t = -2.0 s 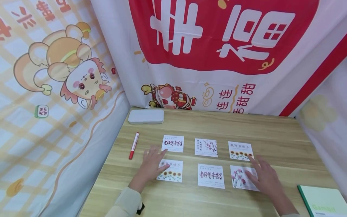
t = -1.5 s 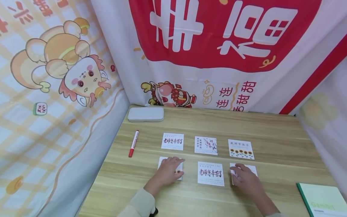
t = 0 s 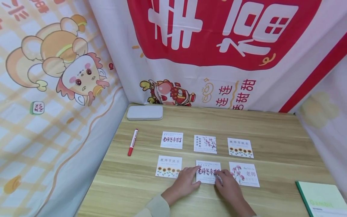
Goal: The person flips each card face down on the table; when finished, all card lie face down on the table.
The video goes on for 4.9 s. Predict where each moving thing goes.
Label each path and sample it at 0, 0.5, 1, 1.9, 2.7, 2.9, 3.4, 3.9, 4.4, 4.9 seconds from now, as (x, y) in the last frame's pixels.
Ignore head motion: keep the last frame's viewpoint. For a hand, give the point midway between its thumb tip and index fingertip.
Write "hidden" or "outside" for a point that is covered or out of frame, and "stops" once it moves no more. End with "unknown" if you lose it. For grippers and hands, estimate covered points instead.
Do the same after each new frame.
white card with red calligraphy: (209, 172) (206, 168) (206, 167) (205, 165) (206, 166) (206, 166) (207, 165) stops
left hand: (198, 173) (195, 167) (198, 163) (202, 166) (203, 165) (204, 165) (205, 167) (206, 169) (203, 168) (200, 167)
right hand: (212, 176) (209, 172) (206, 167) (205, 163) (204, 160) (204, 160) (205, 161) (206, 162) (209, 162) (213, 162)

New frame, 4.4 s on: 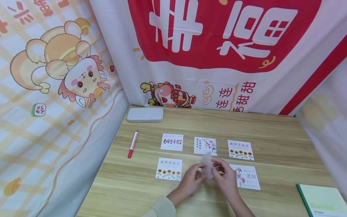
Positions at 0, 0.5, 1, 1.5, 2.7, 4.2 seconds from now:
left hand: (204, 170) (201, 169) (198, 168) (194, 166) (192, 164) (193, 171)
right hand: (209, 163) (213, 164) (215, 165) (217, 164) (222, 164) (218, 172)

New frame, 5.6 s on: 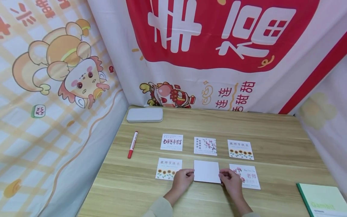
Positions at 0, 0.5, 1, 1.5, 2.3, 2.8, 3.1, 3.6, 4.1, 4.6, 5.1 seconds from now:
left hand: (192, 172) (191, 172) (191, 173) (184, 169) (154, 163) (154, 162) (154, 162) (153, 161) (155, 156) (161, 155) (166, 154)
right hand: (217, 172) (217, 172) (216, 170) (206, 167) (184, 165) (177, 170) (175, 171) (174, 170) (174, 169) (174, 167) (172, 163)

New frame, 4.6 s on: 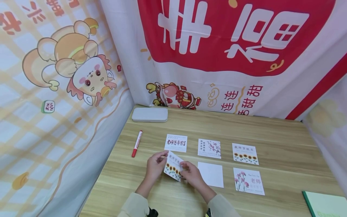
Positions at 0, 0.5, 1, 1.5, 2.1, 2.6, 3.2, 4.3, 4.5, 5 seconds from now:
white card with sunflowers: (173, 166) (176, 167) (179, 168) (181, 169) (182, 170) (185, 168) (182, 165) (175, 164) (174, 165) (172, 165)
left hand: (165, 155) (170, 155) (177, 157) (179, 158) (180, 161) (179, 164) (173, 162) (160, 159) (159, 160) (157, 161)
right hand: (178, 168) (176, 164) (178, 160) (179, 158) (182, 158) (185, 159) (188, 159) (185, 165) (184, 167) (181, 168)

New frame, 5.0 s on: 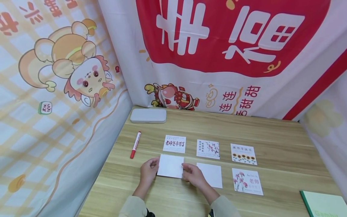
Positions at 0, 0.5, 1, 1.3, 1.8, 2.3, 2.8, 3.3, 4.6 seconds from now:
left hand: (156, 162) (156, 162) (158, 153) (160, 146) (162, 144) (162, 143) (162, 140) (167, 135) (181, 139)
right hand: (180, 169) (180, 169) (183, 158) (180, 152) (180, 149) (179, 148) (179, 148) (179, 146) (182, 135)

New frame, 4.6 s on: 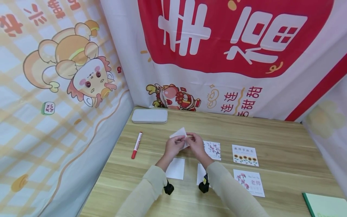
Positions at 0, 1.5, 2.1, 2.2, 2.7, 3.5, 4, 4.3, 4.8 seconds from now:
left hand: (182, 139) (164, 142) (162, 145) (162, 145) (163, 145) (186, 145) (196, 148) (196, 148) (198, 141)
right hand: (183, 136) (185, 145) (184, 147) (184, 147) (186, 146) (218, 148) (219, 151) (219, 150) (214, 148)

